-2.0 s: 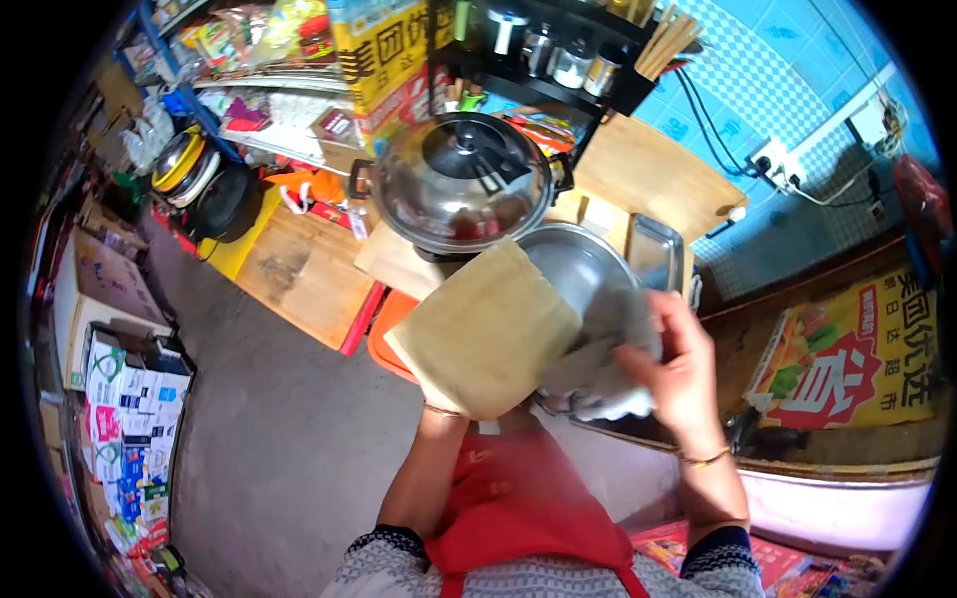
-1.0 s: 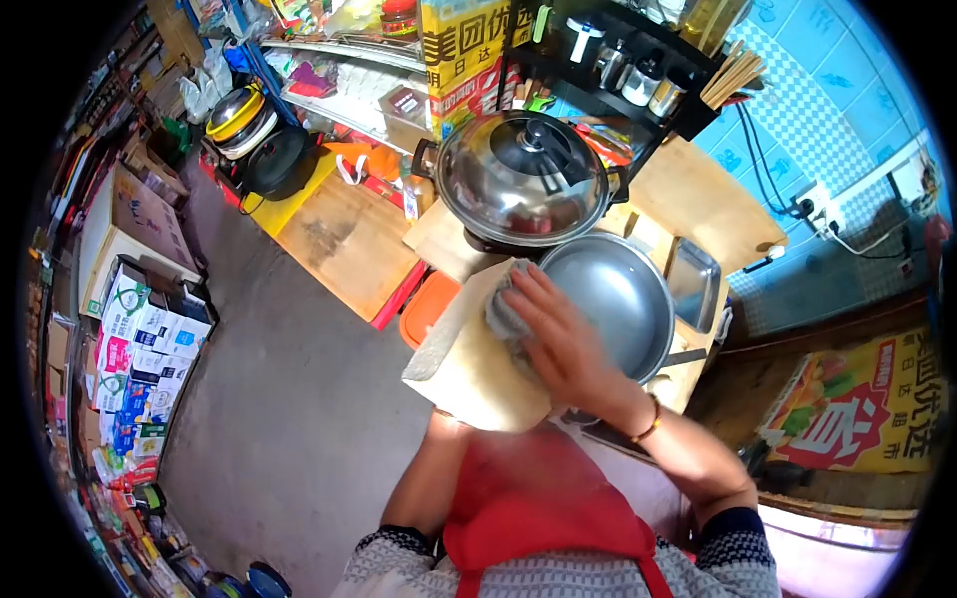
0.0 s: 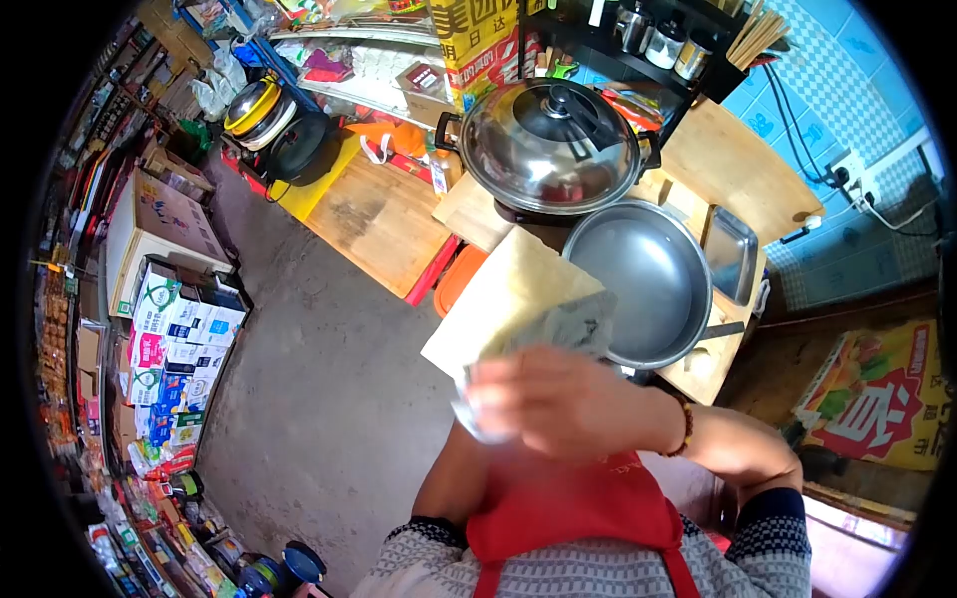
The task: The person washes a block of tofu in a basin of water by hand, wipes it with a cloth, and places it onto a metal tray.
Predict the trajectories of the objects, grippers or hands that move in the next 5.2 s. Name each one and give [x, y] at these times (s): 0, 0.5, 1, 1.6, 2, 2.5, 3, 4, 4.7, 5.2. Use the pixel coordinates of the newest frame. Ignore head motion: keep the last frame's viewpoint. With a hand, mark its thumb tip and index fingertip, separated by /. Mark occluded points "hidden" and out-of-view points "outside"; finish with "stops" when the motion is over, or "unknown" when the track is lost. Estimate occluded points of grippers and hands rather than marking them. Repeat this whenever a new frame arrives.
large tofu block: [511, 309] [501, 350] [498, 301] [546, 291] [528, 337] [507, 357] [503, 369] [490, 179] [511, 282] [574, 323]
gray cloth: [538, 347] [526, 293] [690, 299] [640, 315] [629, 302] [594, 289] [545, 291] [612, 390] [664, 329] [646, 243]
left hand: [470, 325]/[508, 292] [476, 317]/[520, 278] [452, 288]/[519, 247] [385, 312]/[471, 239] [442, 326]/[450, 299] [467, 385]/[453, 325] [434, 382]/[468, 317] [397, 312]/[451, 240] [403, 333]/[438, 281] unknown
right hand: [510, 423]/[470, 406] [550, 348]/[515, 319] [683, 320]/[683, 277] [663, 305]/[654, 239] [601, 343]/[644, 264] [592, 259]/[582, 229] [573, 334]/[561, 256] [574, 486]/[574, 494] [669, 318]/[617, 290] [640, 229]/[602, 211]

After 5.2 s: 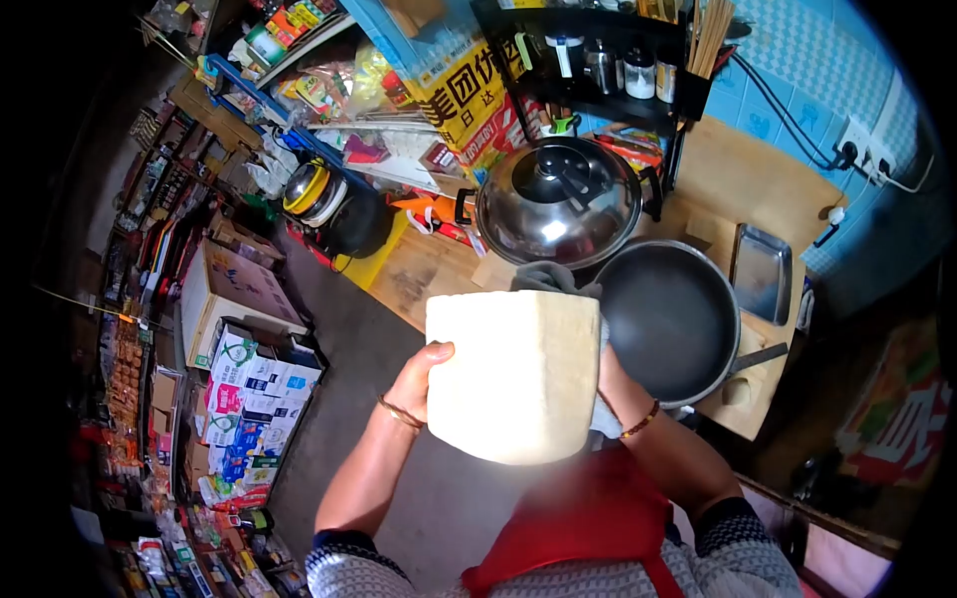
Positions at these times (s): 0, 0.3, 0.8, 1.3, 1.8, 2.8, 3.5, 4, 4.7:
large tofu block: [511, 375] [558, 330] [528, 403] [489, 383] [498, 456] hidden hidden hidden [546, 364]
gray cloth: [576, 299] [630, 278] [583, 318] [469, 453] [421, 416] [395, 462] [392, 504] [378, 442] [411, 439]
right hand: [563, 289]/[533, 278] [602, 318]/[586, 297] [594, 322]/[596, 268] [498, 472]/[468, 444] [451, 453]/[413, 411] [435, 468]/[408, 457] [425, 519]/[401, 511] [418, 457]/[377, 437] [554, 365]/[537, 346]

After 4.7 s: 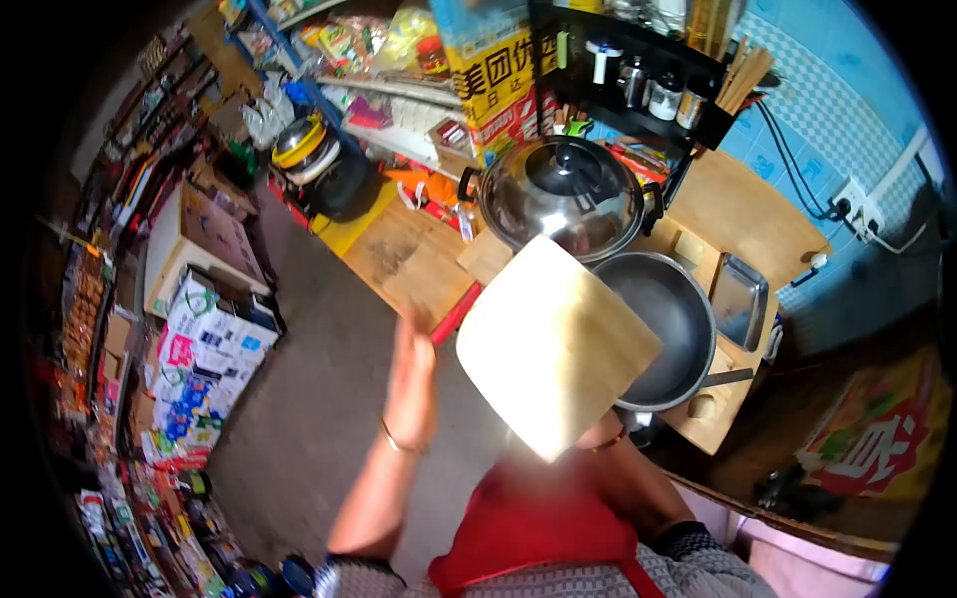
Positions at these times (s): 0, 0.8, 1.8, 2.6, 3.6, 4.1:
large tofu block: [553, 345] [505, 363] hidden hidden [520, 334] [527, 338]
gray cloth: [433, 401] [488, 398] [520, 313] [530, 318] [613, 362] [603, 362]
left hand: [418, 319]/[436, 296] [450, 366]/[488, 337] unknown
right hand: [563, 347]/[544, 326] [512, 414]/[474, 371] [536, 307]/[505, 285] [578, 307]/[538, 254] [585, 342]/[577, 306] [568, 347]/[565, 317]

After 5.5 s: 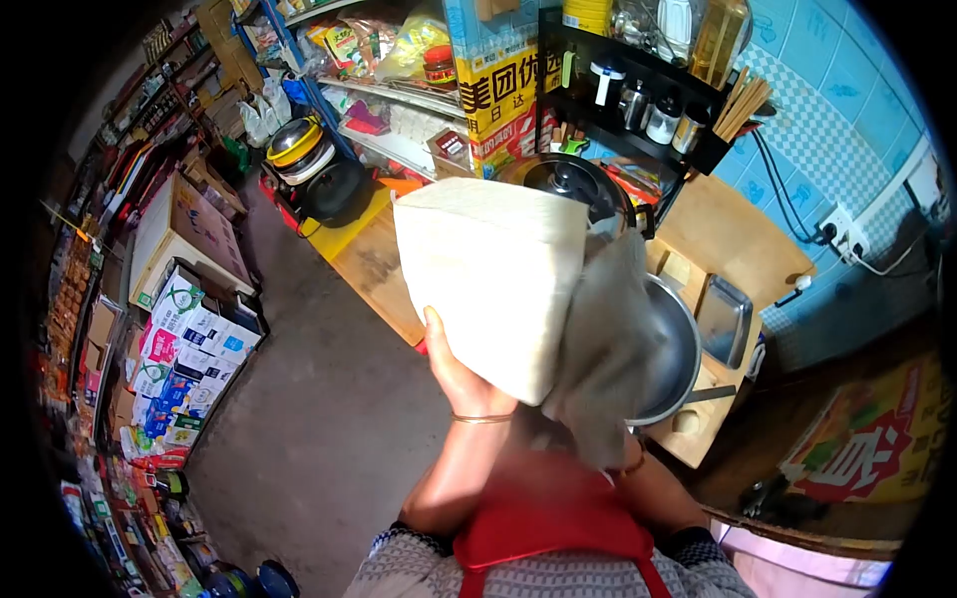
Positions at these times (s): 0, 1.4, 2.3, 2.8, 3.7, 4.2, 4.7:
large tofu block: [490, 284] hidden hidden [654, 339] [742, 317] [737, 325] [728, 333]
gray cloth: [606, 344] [460, 371] [600, 387] [707, 335] [770, 337] [760, 327] [752, 344]
right hand: [538, 393]/[540, 386] [465, 425]/[469, 419] [604, 375]/[596, 352] [706, 341]/[703, 328] [776, 334]/[764, 337] [762, 327]/[747, 328] [750, 323]/[745, 324]

